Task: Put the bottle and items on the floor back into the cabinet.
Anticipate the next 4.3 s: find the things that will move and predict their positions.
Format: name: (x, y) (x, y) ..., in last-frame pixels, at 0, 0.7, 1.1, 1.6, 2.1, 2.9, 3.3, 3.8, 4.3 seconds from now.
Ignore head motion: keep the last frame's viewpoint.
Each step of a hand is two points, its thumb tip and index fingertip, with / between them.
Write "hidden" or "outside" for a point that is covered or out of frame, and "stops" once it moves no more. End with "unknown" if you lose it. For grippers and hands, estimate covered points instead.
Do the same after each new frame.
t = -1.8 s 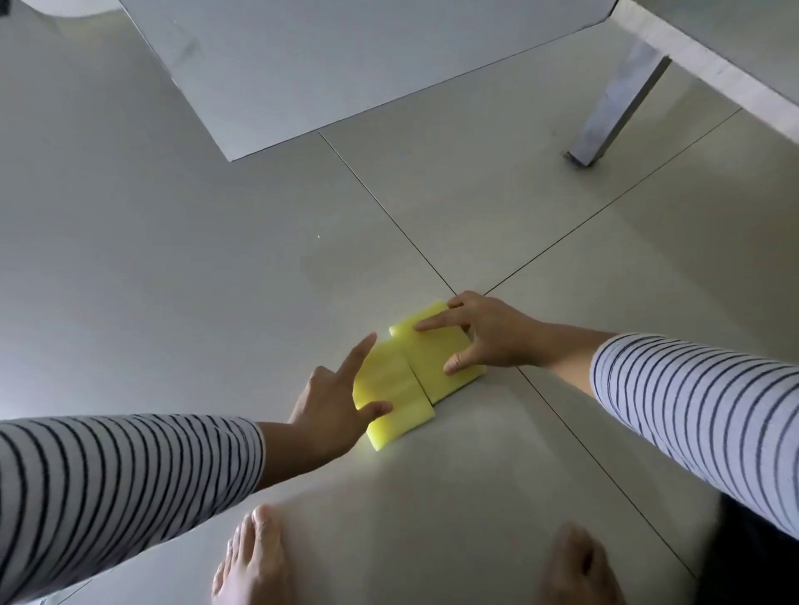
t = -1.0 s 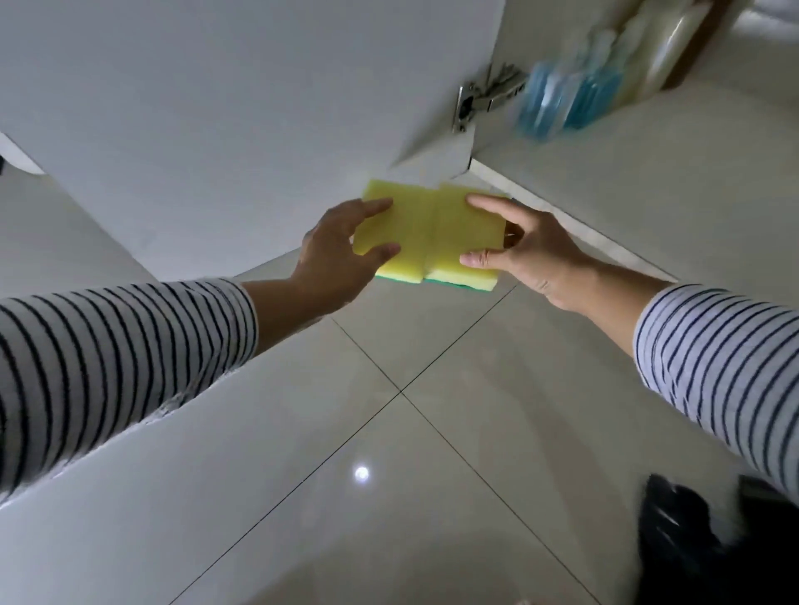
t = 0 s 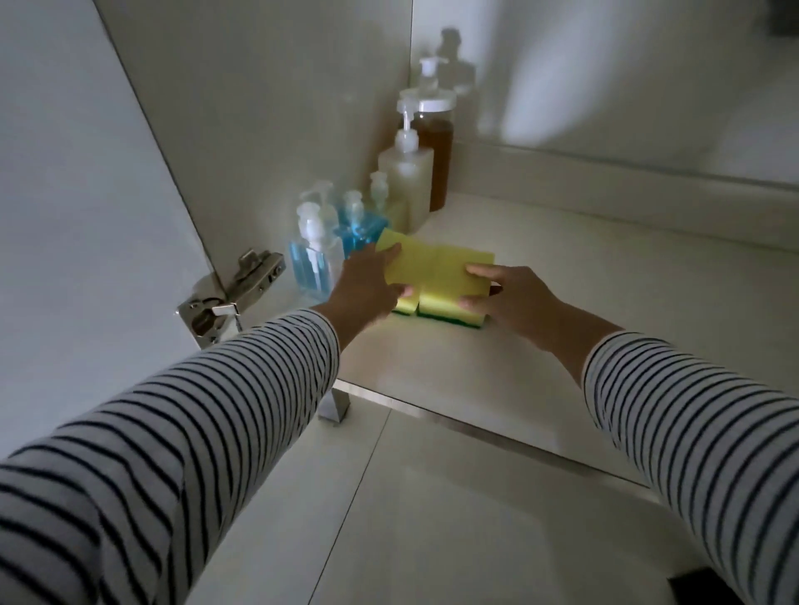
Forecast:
left hand: (412, 284)/(395, 241) (451, 311)/(448, 288) (689, 450)/(671, 398) outside outside outside outside outside outside
right hand: (451, 304)/(462, 266) (538, 343)/(582, 309) outside outside outside outside unknown

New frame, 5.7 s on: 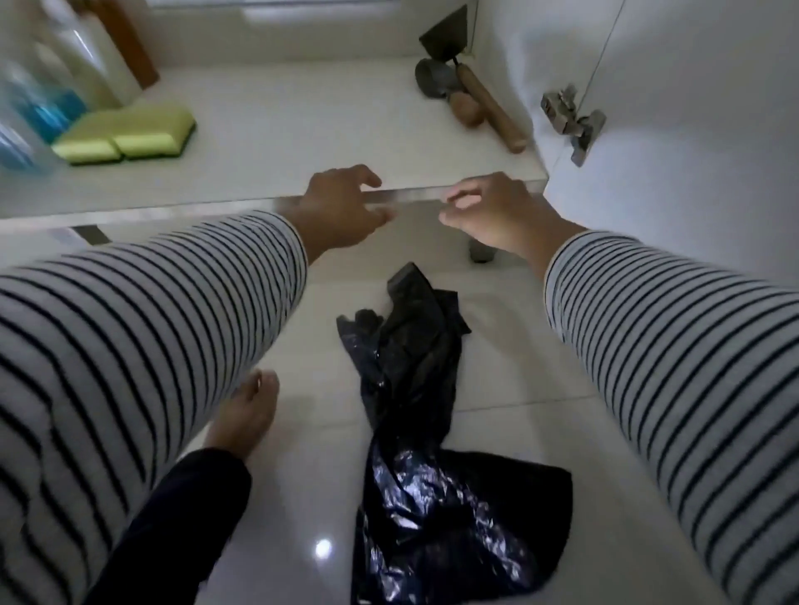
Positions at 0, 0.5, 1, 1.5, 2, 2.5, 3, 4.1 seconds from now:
black plastic bag: (431, 462) (431, 462) (410, 441) (356, 440) (360, 450) (364, 413) (347, 428) (320, 440)
left hand: (398, 205)/(377, 181) (410, 428)/(394, 374) (373, 423)/(373, 365) (325, 395)/(314, 352) (311, 510)/(306, 433) (300, 500)/(268, 435) (337, 403)/(323, 361) (234, 462)/(226, 394)
right hand: (437, 211)/(439, 199) (436, 408)/(430, 376) (397, 398)/(396, 370) (367, 441)/(374, 391) (388, 512)/(381, 468) (444, 470)/(451, 444) (341, 409)/(343, 364) (362, 443)/(366, 369)

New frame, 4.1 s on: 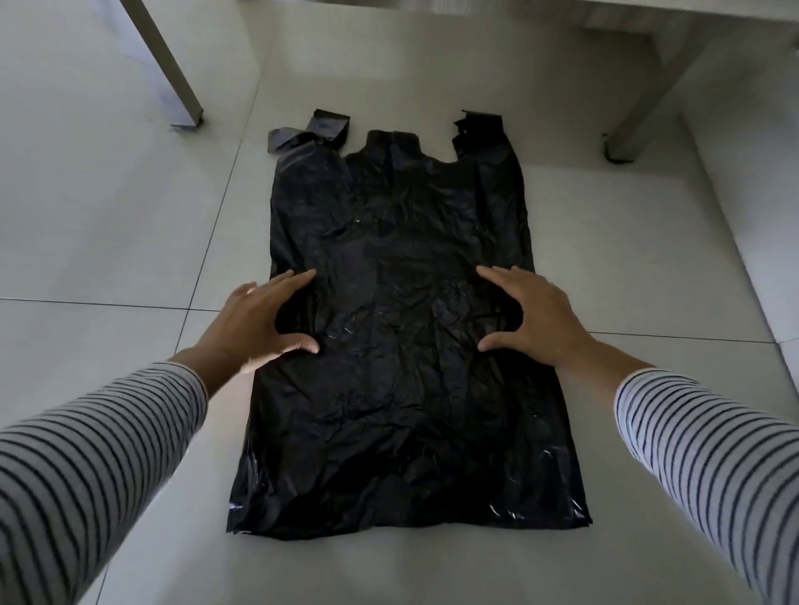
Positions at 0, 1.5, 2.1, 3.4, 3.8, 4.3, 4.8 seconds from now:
black plastic bag: (402, 337) (433, 312) (422, 172) (418, 103) outside outside outside
left hand: (320, 342)/(312, 264) (373, 311)/(399, 238) (362, 109)/(366, 79) (367, 147)/(315, 27) outside outside outside
right hand: (471, 346)/(480, 264) (471, 334)/(523, 256) (509, 141)/(528, 123) (494, 146)/(512, 66) outside outside outside

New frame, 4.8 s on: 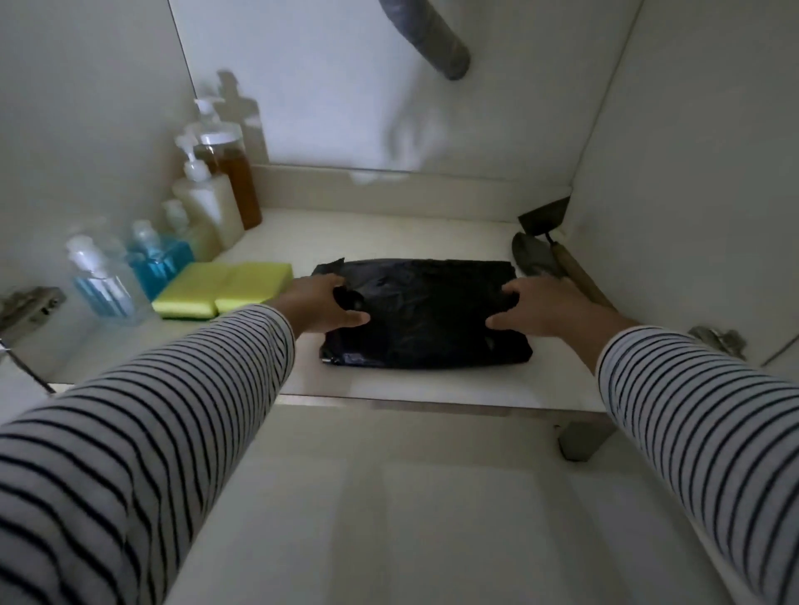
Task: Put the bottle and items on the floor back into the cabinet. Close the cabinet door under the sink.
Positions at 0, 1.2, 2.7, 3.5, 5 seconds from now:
wood-grain cabinet door: (795, 524) (795, 524) (795, 524) (795, 524) outside

